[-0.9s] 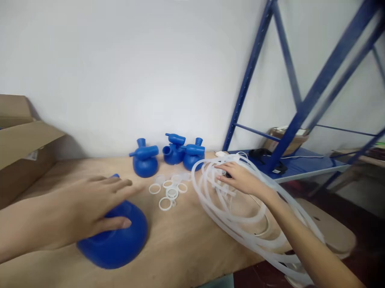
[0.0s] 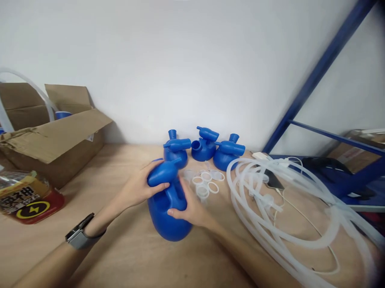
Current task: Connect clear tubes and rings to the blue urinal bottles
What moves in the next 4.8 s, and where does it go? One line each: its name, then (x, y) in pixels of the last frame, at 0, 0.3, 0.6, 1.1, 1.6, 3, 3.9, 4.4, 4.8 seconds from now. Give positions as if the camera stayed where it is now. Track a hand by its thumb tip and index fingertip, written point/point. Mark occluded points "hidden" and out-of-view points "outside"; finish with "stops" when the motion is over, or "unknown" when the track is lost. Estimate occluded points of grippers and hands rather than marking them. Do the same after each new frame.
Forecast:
blue urinal bottle: (168, 204) (171, 203) (172, 203) (150, 183) (151, 151) (131, 146) stops
blue urinal bottle: (176, 154) (176, 154) (176, 154) (176, 154) (176, 154) (164, 146) (169, 147) (169, 147) (163, 146)
blue urinal bottle: (203, 148) (203, 148) (203, 148) (203, 148) (203, 148) (203, 148) (203, 148) (203, 148) (187, 147)
blue urinal bottle: (226, 158) (226, 158) (226, 158) (226, 158) (226, 158) (226, 158) (226, 158) (224, 156) (210, 156)
blue funnel attachment with clip: (232, 148) (232, 148) (232, 148) (232, 148) (232, 148) (232, 148) (232, 148) (230, 148) (214, 147)
left hand: (169, 183)/(165, 160) (171, 175)/(164, 156) (166, 181)/(159, 161) (155, 202)/(157, 187) (144, 166)/(150, 155) (161, 159)/(151, 149) (166, 161)/(156, 150) stops
right hand: (166, 214)/(178, 172) (167, 213)/(174, 177) (168, 209)/(173, 180) (186, 203)/(177, 188) (188, 197)/(186, 191) (195, 189)/(194, 180) (205, 174)/(216, 166) (217, 154)/(234, 150) (205, 159)/(218, 152)

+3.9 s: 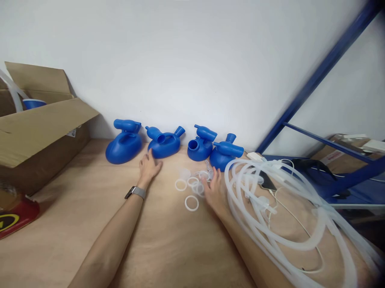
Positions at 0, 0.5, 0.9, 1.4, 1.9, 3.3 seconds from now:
blue urinal bottle: (164, 145) (164, 145) (158, 145) (150, 146) stops
blue urinal bottle: (200, 148) (200, 148) (185, 148) (182, 153) stops
blue urinal bottle: (223, 158) (221, 156) (207, 155) (197, 157) (197, 160) (182, 173)
blue funnel attachment with clip: (229, 150) (229, 149) (212, 147) (199, 145) (195, 147) (174, 148)
left hand: (161, 161)/(150, 149) (160, 160)/(150, 149) (159, 160)/(149, 147) (157, 157)/(153, 155) (181, 194)/(183, 188) (173, 155)/(165, 140)
right hand: (204, 176)/(214, 167) (215, 155)/(232, 150) (202, 159)/(216, 152) (197, 163)/(202, 152) (191, 164)/(197, 155) (192, 168)/(193, 163)

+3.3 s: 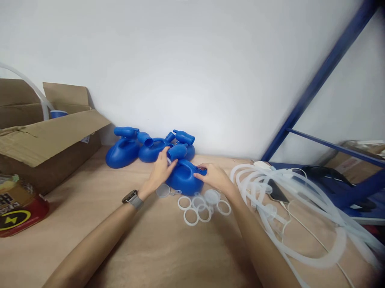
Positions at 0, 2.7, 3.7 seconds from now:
blue urinal bottle: (185, 178) (195, 161) (195, 161)
blue funnel attachment with clip: (177, 152) (191, 174) (210, 160)
white plastic ring: hidden (162, 173) (193, 156)
translucent cap with strap: (164, 190) hidden (170, 183)
left hand: (176, 160)/(169, 145) (172, 183)/(188, 149) (170, 189)/(174, 180)
right hand: (194, 173)/(195, 168) (188, 178)/(189, 172) (213, 170)/(220, 148)

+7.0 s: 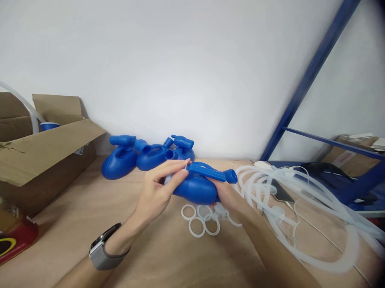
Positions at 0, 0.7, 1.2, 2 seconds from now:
blue urinal bottle: (203, 168) (203, 168) (200, 178) (167, 186)
blue funnel attachment with clip: (196, 187) (184, 190) (170, 204) (154, 219)
translucent cap with strap: (168, 182) (160, 193) (148, 204) (136, 217)
left hand: (189, 170)/(193, 163) (179, 180)/(187, 170) unknown
right hand: (196, 167)/(192, 176) (203, 162)/(192, 169) (220, 178)/(224, 171) (192, 189)/(194, 173)

